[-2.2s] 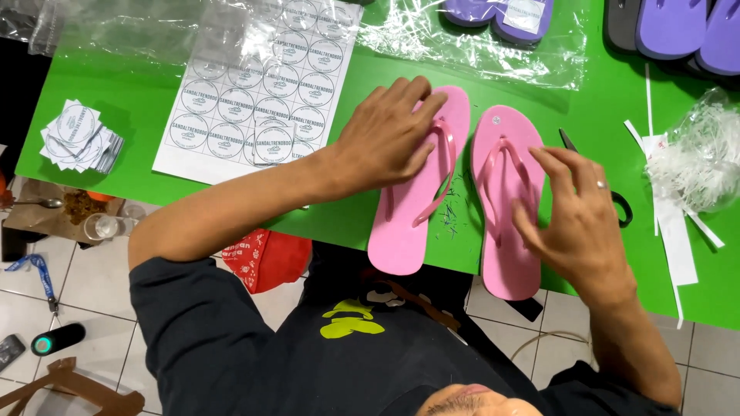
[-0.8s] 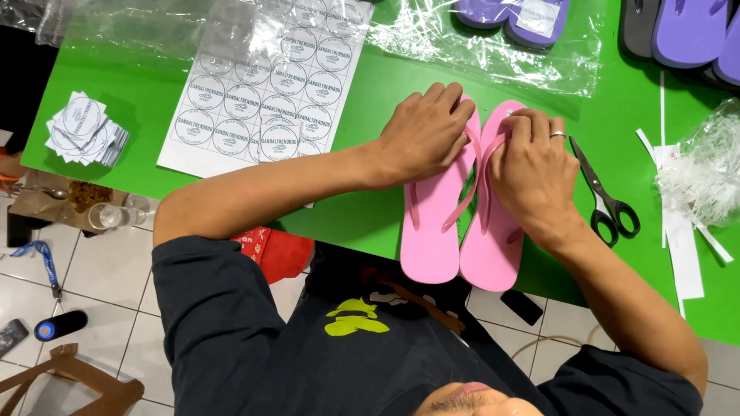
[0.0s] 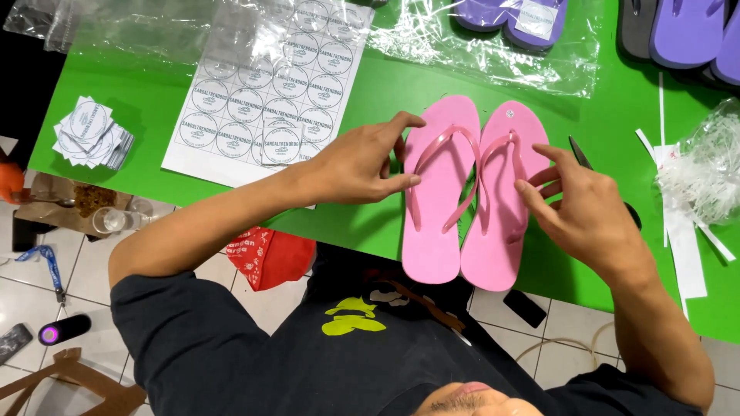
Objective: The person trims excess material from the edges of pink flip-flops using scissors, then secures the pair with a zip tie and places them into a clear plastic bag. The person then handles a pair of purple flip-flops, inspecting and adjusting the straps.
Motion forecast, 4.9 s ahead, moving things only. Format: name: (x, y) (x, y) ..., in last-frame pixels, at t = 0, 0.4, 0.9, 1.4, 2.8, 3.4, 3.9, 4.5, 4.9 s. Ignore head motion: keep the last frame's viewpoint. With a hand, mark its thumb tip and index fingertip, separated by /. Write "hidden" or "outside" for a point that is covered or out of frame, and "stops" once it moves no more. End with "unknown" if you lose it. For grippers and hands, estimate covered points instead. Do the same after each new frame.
pink flip-flop (left foot): (438, 190) (436, 185) (436, 185) (439, 187) (437, 184) (439, 185) (439, 182) (441, 179) (442, 174)
thin white plastic tie: hidden hidden hidden (607, 198) (491, 184) (508, 173) (484, 165) stops
left hand: (419, 184)/(423, 129) (430, 174)/(428, 109) (491, 187)/(513, 147) (484, 160)/(482, 150) (489, 188)/(477, 183) (467, 169)/(466, 161) (480, 166)/(485, 160) (482, 161)/(488, 156) (482, 162)/(480, 158)
right hand: (517, 189)/(530, 147) (674, 198)/(686, 195) (724, 196)/(726, 199) (622, 186)/(631, 185) (510, 187)/(511, 179) (524, 180)/(527, 172) (497, 162)/(494, 150) (496, 166)/(497, 161) (491, 166)/(495, 164)

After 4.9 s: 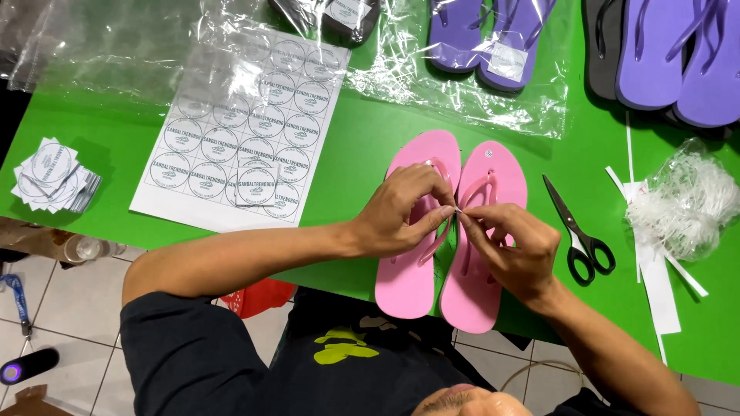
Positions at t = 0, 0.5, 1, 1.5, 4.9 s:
pink flip-flop (left foot): (414, 224) (416, 224) (416, 224) (417, 223) (416, 240)
thin white plastic tie: (456, 209) (457, 209) (457, 212) (455, 212) (460, 249)
right hand: (463, 215)/(467, 213) (464, 212)/(467, 212) (464, 214)/(464, 214) (460, 215)/(459, 209) (615, 199)/(622, 190)

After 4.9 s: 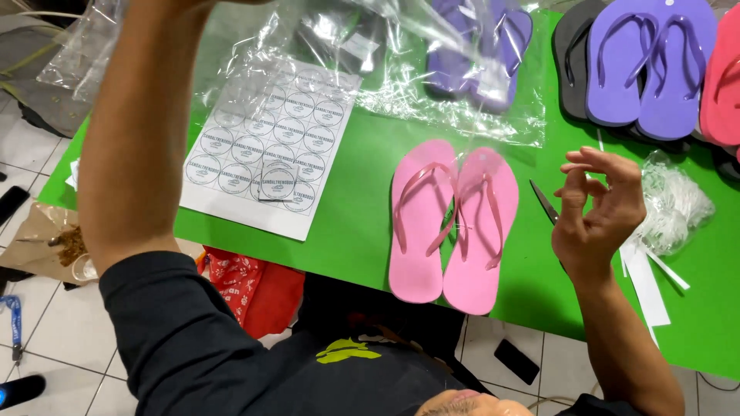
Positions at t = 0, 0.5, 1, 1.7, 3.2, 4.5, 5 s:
clear plastic bag: hidden (423, 166) (429, 163) (441, 177) (434, 172) (430, 195) (429, 187)
right hand: (582, 166)/(585, 156) (439, 237)/(450, 221) (454, 232)/(429, 218) (476, 259)/(456, 246) (497, 270)/(482, 233) (462, 294)/(459, 289) (481, 292)/(474, 283)

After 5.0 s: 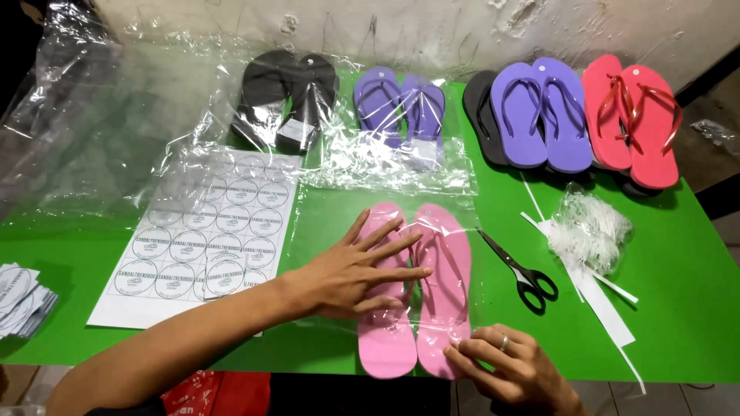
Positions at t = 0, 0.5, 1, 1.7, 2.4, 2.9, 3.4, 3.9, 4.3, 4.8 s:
pink flip-flop (left foot): (385, 289) (385, 289) (385, 289) (385, 289) (385, 289) (385, 289) (418, 317) (437, 373) (398, 287) (388, 239)
pink flip-flop (right foot): (443, 289) (443, 289) (443, 289) (443, 289) (443, 289) (440, 280) (479, 307) (481, 334) (450, 274) (434, 229)
clear plastic bag: (382, 257) (380, 271) (377, 265) (403, 244) (395, 236) (394, 205) (411, 186) (409, 190) (383, 183) (380, 165)
left hand: (402, 303)/(433, 268) (395, 341)/(432, 266) (372, 335)/(363, 307) (371, 264)/(383, 271) (352, 260)/(387, 235) (370, 233)/(380, 199) (321, 213)/(366, 193) (347, 257)/(398, 218) (342, 269)/(415, 239) (326, 246)/(393, 212)
right hand: (456, 357)/(447, 349) (451, 383)/(449, 375) (480, 312)/(475, 308) (434, 337)/(434, 340) (423, 387)/(421, 381) (399, 289)/(403, 269) (450, 301)/(445, 288) (500, 361)/(482, 354) (430, 267)/(414, 259) (415, 223)/(401, 216)

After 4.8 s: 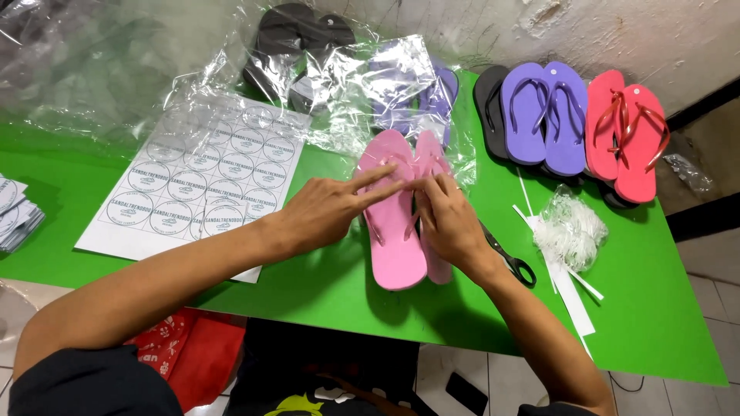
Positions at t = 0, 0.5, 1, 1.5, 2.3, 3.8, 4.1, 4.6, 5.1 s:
pink flip-flop (left foot): (391, 209) (384, 210) (401, 202) (395, 200) (377, 201) (390, 153) (392, 151) (389, 148) (389, 133)
pink flip-flop (right foot): (435, 207) (434, 212) (441, 209) (442, 211) (421, 205) (432, 159) (441, 154) stops
clear plastic bag: (399, 133) (402, 132) (396, 146) (399, 144) (410, 153) (415, 161) stops
left hand: (332, 205)/(404, 181) (339, 206)/(396, 188) (392, 311)/(393, 275) (442, 273)/(416, 259) (416, 347)/(437, 330) (356, 226)/(381, 177) (348, 221)/(374, 177) stops
right hand: (419, 197)/(407, 189) (412, 207)/(400, 197) (428, 179)/(407, 167) (425, 176)/(406, 162) (409, 190)/(392, 170) (407, 224)/(408, 186) (418, 207)/(425, 180) (395, 215)/(386, 192) (400, 205)/(397, 177)

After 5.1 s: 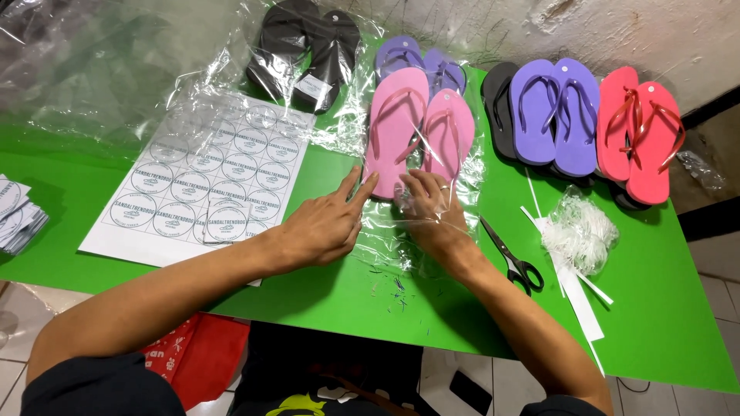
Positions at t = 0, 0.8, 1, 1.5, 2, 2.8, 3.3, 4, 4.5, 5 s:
small white logo label: (225, 221) (225, 221) (225, 221) (232, 227) (238, 233) (435, 209) (438, 190) stops
left hand: (353, 223)/(375, 175) (363, 240)/(383, 158) (342, 239)/(363, 162) (240, 240)/(252, 229) (219, 241)/(225, 233) (433, 229)/(408, 239) (430, 217)/(431, 202) (335, 262)/(353, 220) (301, 250)/(330, 233) (317, 232)/(320, 228)
right hand: (405, 207)/(402, 179) (411, 234)/(406, 202) (435, 246)/(427, 219) (442, 292)/(431, 273) (446, 298)/(438, 277) (465, 276)/(463, 270) (462, 279)/(460, 270) (476, 275)/(471, 264) (473, 283)/(468, 265) (476, 272)/(471, 266)

